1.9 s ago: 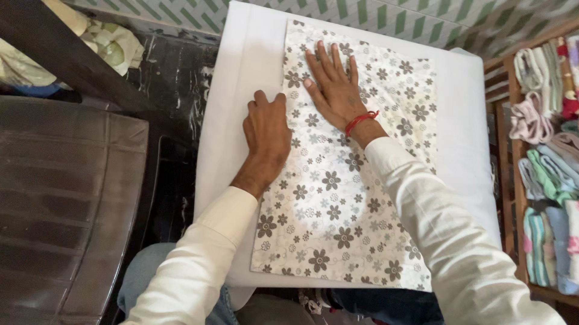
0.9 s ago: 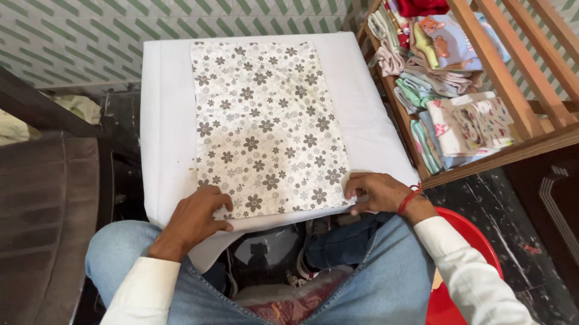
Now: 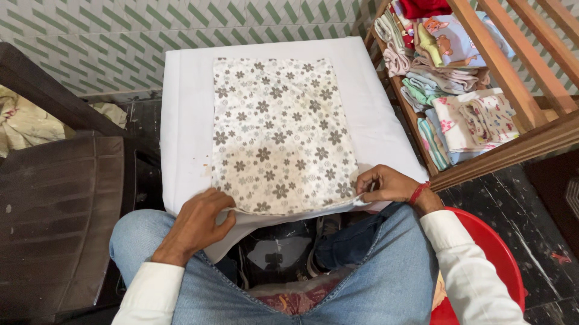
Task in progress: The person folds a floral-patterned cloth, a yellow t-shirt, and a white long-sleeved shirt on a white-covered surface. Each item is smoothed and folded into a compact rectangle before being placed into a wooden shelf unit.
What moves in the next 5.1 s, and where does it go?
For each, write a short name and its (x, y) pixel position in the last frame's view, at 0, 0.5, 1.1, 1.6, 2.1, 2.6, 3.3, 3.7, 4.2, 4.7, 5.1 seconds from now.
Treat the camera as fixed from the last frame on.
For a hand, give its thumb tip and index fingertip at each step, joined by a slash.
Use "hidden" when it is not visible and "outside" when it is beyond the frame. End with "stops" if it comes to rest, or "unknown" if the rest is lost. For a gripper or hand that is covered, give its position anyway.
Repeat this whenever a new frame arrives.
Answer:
white floral-patterned cloth: (280, 135) (286, 164) (284, 129) (285, 131) (285, 125) stops
left hand: (232, 213)/(232, 208) (232, 220)/(239, 210) (230, 87)/(232, 85) (232, 87)/(232, 84) (279, 124)/(273, 101) (279, 126)/(267, 95) (269, 110)/(242, 87) (284, 105)/(280, 87) (259, 104)/(245, 84) (281, 125)/(279, 104) (274, 127)/(263, 105)
right hand: (363, 201)/(360, 198) (373, 211)/(365, 213) (340, 81)/(341, 81) (336, 84)/(337, 83) (282, 109)/(286, 90) (275, 113)/(281, 92) (317, 97)/(336, 83) (284, 102)/(288, 85) (316, 94)/(331, 80) (283, 116)/(291, 97) (321, 115)/(336, 99)

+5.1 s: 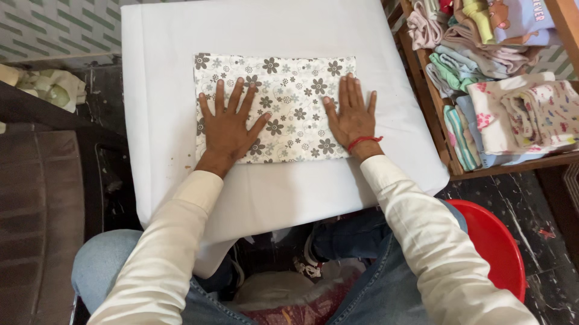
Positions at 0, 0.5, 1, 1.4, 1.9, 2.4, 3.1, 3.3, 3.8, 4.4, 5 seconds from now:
white floral-patterned cloth: (280, 108) (280, 108) (280, 108) (280, 108) (285, 108) (254, 96) (240, 104) (240, 106) (238, 105) (242, 111) (265, 130)
left hand: (266, 117)/(251, 86) (283, 138)/(279, 104) (256, 146)/(244, 114) (242, 143)/(221, 112) (269, 128)/(265, 109) (208, 71)/(234, 84) (208, 111)/(208, 102) (209, 111)/(206, 98) (203, 109)/(200, 101) (210, 115)/(200, 107) (226, 119)/(206, 86)
right hand: (325, 100)/(343, 77) (283, 126)/(294, 96) (323, 129)/(343, 103) (369, 127)/(395, 118) (352, 141)/(361, 144) (240, 120)/(247, 101) (262, 165)/(242, 136) (274, 165)/(261, 140) (265, 166)/(251, 146) (270, 138)/(280, 137) (301, 157)/(320, 131)

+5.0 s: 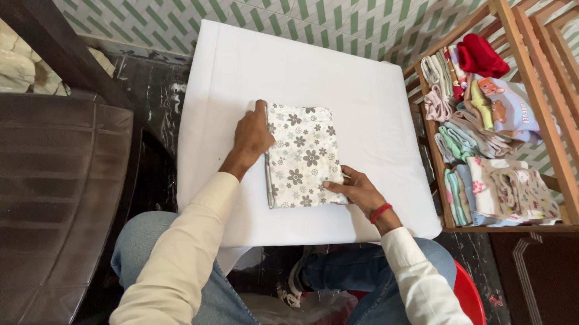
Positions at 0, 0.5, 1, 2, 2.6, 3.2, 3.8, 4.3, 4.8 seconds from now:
white floral-patterned cloth: (303, 155) (310, 161) stops
left hand: (270, 138)/(261, 106) (306, 145)/(295, 109) (313, 163)/(298, 134) (314, 195)/(299, 124) (313, 203)/(292, 133) (312, 215)/(299, 142) (308, 219)/(298, 145) (309, 236)/(304, 161) (317, 215)/(307, 160)
right hand: (328, 186)/(342, 169) (335, 154)/(351, 129) (292, 143)/(298, 117) (303, 146)/(310, 122) (308, 155)/(323, 132) (306, 167)/(317, 139) (345, 161)/(364, 139) (316, 176)/(332, 149) (337, 174)/(352, 167)

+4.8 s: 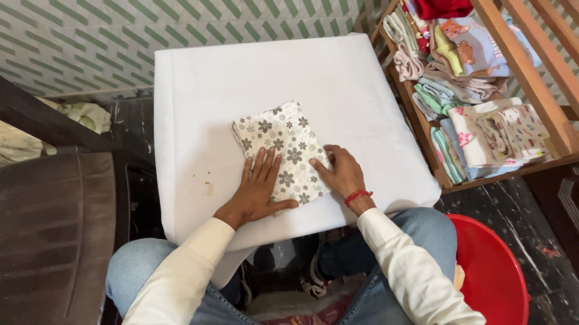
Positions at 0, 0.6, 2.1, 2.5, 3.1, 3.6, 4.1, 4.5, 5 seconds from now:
white floral-patterned cloth: (283, 153) (288, 164) (281, 145) (282, 151) stops
left hand: (298, 206)/(279, 155) (280, 178)/(277, 154) (244, 172)/(257, 154) (255, 197)/(262, 166) (275, 156)/(266, 125) (278, 155)/(261, 125) (286, 166)/(275, 134) (290, 167)/(274, 133) (291, 172)/(280, 138)
right hand: (311, 161)/(328, 150) (308, 173)/(319, 165) (326, 173)/(309, 162) (344, 168)/(323, 165) (273, 149)/(283, 120) (307, 134)/(332, 112) (287, 159)/(301, 129) (302, 151)/(323, 123) (290, 160)/(304, 131)

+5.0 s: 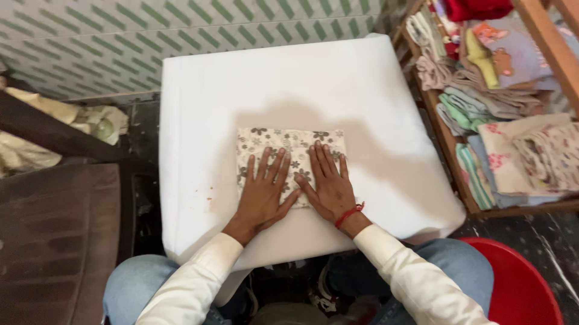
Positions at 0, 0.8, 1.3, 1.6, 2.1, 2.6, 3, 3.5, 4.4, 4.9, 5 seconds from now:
white floral-patterned cloth: (292, 168) (292, 168) (296, 166) (284, 160) (274, 159) (266, 163) (262, 163) (282, 169) (299, 176) (305, 178) (304, 177)
left hand: (298, 190)/(287, 154) (316, 202)/(313, 168) (320, 206)/(314, 168) (297, 169)/(299, 151) (273, 158)/(266, 133) (248, 151)/(236, 134) (240, 155)/(228, 135) (267, 161)/(254, 143) (292, 172)/(283, 142) (290, 166)/(277, 141) (291, 168)/(275, 147)
right hand: (298, 178)/(314, 146) (331, 188)/(361, 176) (328, 182)/(332, 166) (299, 184)/(310, 155) (292, 200)/(291, 174) (287, 203)/(269, 185) (273, 210)/(256, 189) (296, 187)/(294, 177) (277, 197)/(304, 147) (294, 201)/(308, 142) (296, 205)/(304, 142)

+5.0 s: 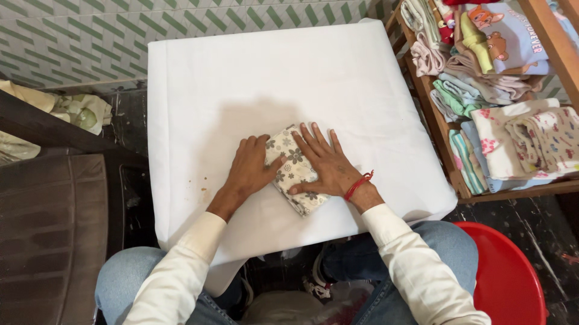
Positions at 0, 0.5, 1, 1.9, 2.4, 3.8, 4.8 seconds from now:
white floral-patterned cloth: (298, 169) (306, 177) (405, 129) outside outside outside hidden
left hand: (284, 160)/(267, 138) (290, 168)/(286, 152) (302, 160)/(305, 155) (310, 169)/(307, 170) (310, 168)/(308, 170) (310, 171)/(308, 174) (310, 178)/(310, 171)
right hand: (290, 197)/(296, 133) (305, 185)/(305, 151) (403, 137)/(403, 104) outside outside outside (472, 231)/(469, 219)

